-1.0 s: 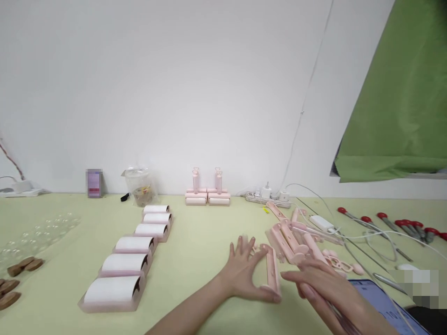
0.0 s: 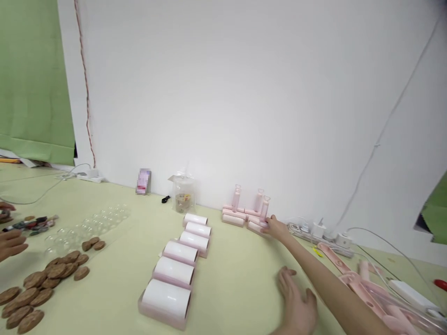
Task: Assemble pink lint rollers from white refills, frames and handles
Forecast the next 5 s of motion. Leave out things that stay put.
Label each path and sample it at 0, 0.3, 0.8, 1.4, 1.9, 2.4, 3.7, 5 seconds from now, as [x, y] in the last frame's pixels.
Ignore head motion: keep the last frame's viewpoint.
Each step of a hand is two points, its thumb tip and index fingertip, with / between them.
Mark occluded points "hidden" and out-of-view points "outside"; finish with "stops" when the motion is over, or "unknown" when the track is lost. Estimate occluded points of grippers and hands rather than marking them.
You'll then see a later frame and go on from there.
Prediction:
thin clear-handled screwdriver: hidden hidden [349, 289] outside outside outside outside hidden
white refill roll: [256, 227] [260, 267] [287, 257] outside outside outside [264, 296] [286, 245]
pink roller frame: [258, 221] [261, 256] [301, 258] outside outside outside outside outside
clear handle tube: [264, 208] [271, 241] [351, 275] outside outside hidden hidden outside
pink handle cap with loop: [267, 198] [274, 225] [382, 282] outside hidden hidden hidden hidden
translucent roller cover: [256, 231] [259, 272] [266, 276] [269, 272] stops
left hand: [302, 300]/[288, 271] [265, 279]/[244, 247] [259, 271]/[242, 244] [296, 322]/[282, 307] [301, 329]/[289, 313] [296, 325]/[281, 312] [271, 300]/[264, 285] [285, 252]/[283, 239]
right hand: [263, 228]/[263, 222] [268, 260]/[270, 253] [313, 268]/[304, 263] [363, 328]/outside outside outside [306, 320]/[293, 325] [285, 229]/[279, 226]

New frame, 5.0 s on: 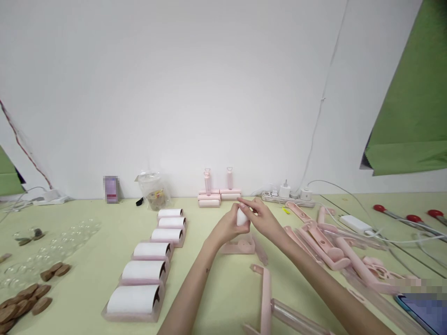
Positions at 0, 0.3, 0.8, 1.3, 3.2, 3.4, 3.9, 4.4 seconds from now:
thin clear-handled screwdriver: hidden [285, 194] [294, 217] hidden [321, 330] [314, 331] [331, 293] [314, 262]
white refill roll: [242, 218] [242, 220] [217, 220] [200, 214] stops
pink roller frame: [265, 300] [265, 300] [265, 300] [266, 304] [263, 277] stops
clear handle tube: [297, 320] [297, 320] [297, 320] [283, 315] outside [290, 332] outside [246, 271]
pink handle cap with loop: hidden hidden hidden hidden outside [314, 333] [323, 319] [291, 237]
translucent roller cover: [238, 246] [238, 246] [219, 228] [200, 220] stops
left hand: [248, 223]/[246, 211] [247, 229]/[244, 213] [226, 224]/[223, 215] [245, 246]/[237, 252] outside outside/[286, 329] outside/[279, 334] [251, 272]/[245, 260]
right hand: [241, 203]/[238, 201] [300, 175]/[287, 184] [304, 176]/[297, 191] [278, 317]/[277, 303] outside [287, 299]/[294, 322] [293, 273]/[317, 320] [295, 247]/[299, 255]

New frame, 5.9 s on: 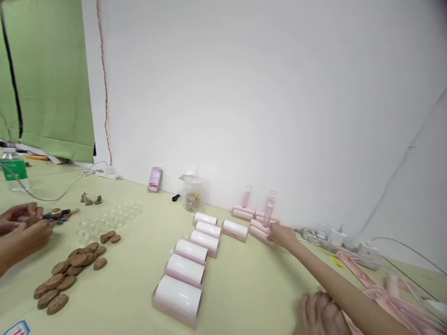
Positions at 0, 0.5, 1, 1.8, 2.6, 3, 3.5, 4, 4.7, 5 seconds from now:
thin clear-handled screwdriver: hidden hidden hidden outside outside outside outside [354, 271] [341, 264] [353, 265]
white refill roll: [260, 234] [309, 324] outside outside outside outside [293, 322] [310, 271] [314, 267] [329, 262]
pink roller frame: [262, 227] [302, 305] outside outside outside outside outside stops
clear handle tube: [268, 213] [310, 284] outside outside hidden hidden hidden outside stops
pink handle cap with loop: [271, 199] [304, 259] outside hidden hidden hidden hidden outside stops
translucent roller cover: [260, 239] [296, 323] [274, 299] [303, 295] stops
left hand: outside/[344, 303] [298, 324]/[274, 274] [267, 265]/[280, 274] [321, 334]/[306, 311] outside/[296, 312] [294, 312]/[281, 298] [291, 313]/[283, 295] [303, 289]/[289, 266] [308, 286]/[294, 255] [321, 274]/[307, 252]
right hand: [267, 232]/[268, 227] [297, 298]/[302, 301] outside outside unknown

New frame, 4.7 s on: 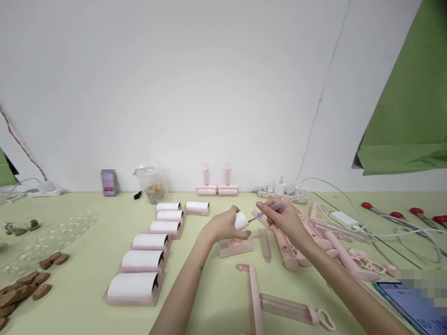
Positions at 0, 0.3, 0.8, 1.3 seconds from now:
thin clear-handled screwdriver: [265, 211] [272, 209] [283, 204] [282, 206]
left hand: [248, 236]/[240, 215] [255, 224]/[247, 210] [253, 239]/[251, 220] [251, 239]/[248, 222]
right hand: [259, 201]/[262, 211] [256, 204]/[257, 207] [293, 185]/[287, 183] [288, 190]/[282, 187]

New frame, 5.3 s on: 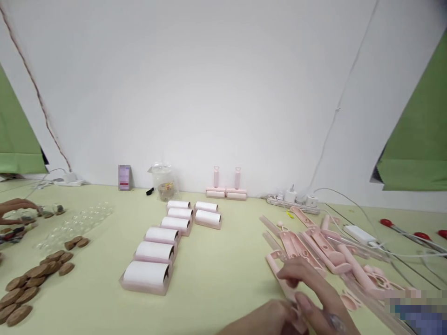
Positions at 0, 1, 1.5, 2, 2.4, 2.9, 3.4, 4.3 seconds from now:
thin clear-handled screwdriver: [334, 321] hidden hidden hidden [263, 268] [305, 283] [324, 277] [285, 312]
pink roller frame: [281, 275] [290, 290] hidden hidden hidden hidden hidden hidden
clear handle tube: [297, 315] [275, 283] hidden hidden hidden hidden hidden hidden
white refill roll: [237, 196] [237, 196] [237, 196] [233, 199] [242, 270] [244, 251] [234, 285] [236, 287]
pink roller frame with clear handle: [237, 191] [237, 191] [237, 191] [234, 193] [244, 260] [263, 255] [247, 292] [247, 298]
translucent roller cover: hidden hidden [234, 198] [232, 202] [242, 280] [239, 266] [242, 255] [242, 255]
left hand: [293, 299]/outside [276, 249]/[266, 247] [278, 282]/[273, 245] [278, 255]/[267, 235] [241, 274]/[225, 237] [227, 254]/[217, 229] [249, 275]/[246, 263] [250, 280]/[245, 268]
right hand: [296, 294]/[286, 293] [319, 226]/[315, 234] [248, 195]/[249, 192] [239, 197]/[240, 194] [251, 270]/[253, 259] [269, 260]/[266, 254] [304, 261]/[289, 260] [265, 292]/[250, 293]

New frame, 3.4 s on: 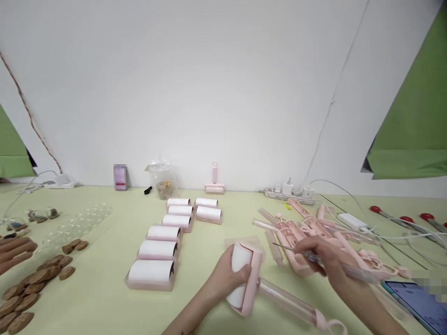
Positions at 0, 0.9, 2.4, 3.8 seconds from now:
thin clear-handled screwdriver: [325, 262] [290, 297] [293, 284] [262, 210]
white refill roll: [239, 275] [241, 278] [237, 252] [250, 225]
pink roller frame with clear handle: [253, 281] [253, 287] [271, 278] [271, 278]
left hand: [253, 265]/[249, 255] [254, 270]/[249, 259] [243, 256]/[237, 237] [259, 227]/[252, 213]
right hand: [306, 248]/[291, 248] [270, 280]/[255, 282] [273, 270]/[266, 271] [252, 210]/[256, 216]

